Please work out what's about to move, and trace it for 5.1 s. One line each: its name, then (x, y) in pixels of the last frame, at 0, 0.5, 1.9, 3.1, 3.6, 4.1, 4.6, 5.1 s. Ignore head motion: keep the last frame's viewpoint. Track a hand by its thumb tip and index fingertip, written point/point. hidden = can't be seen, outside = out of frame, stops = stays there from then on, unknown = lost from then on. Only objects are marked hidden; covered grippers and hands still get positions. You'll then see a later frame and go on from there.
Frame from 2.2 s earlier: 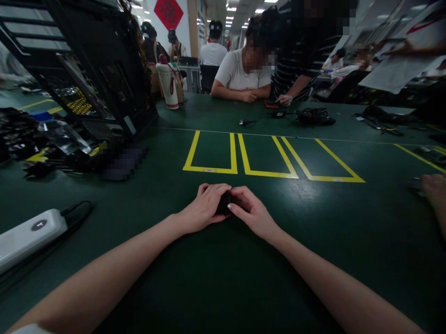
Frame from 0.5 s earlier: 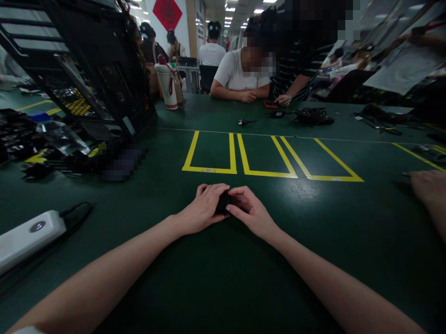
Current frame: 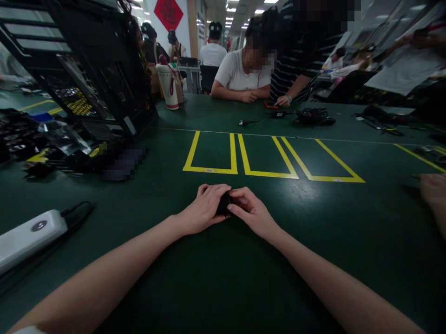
left hand: (227, 216)/(233, 190) (226, 216)/(233, 190) (226, 216)/(232, 190) (226, 216)/(232, 189) (226, 217)/(233, 191) (219, 222)/(228, 196) stops
right hand: (230, 208)/(229, 199) (229, 210)/(229, 198) (230, 209)/(230, 198) (230, 209)/(229, 198) (229, 210)/(229, 198) (224, 218)/(223, 203) (224, 214)/(222, 199) (225, 213)/(223, 199)

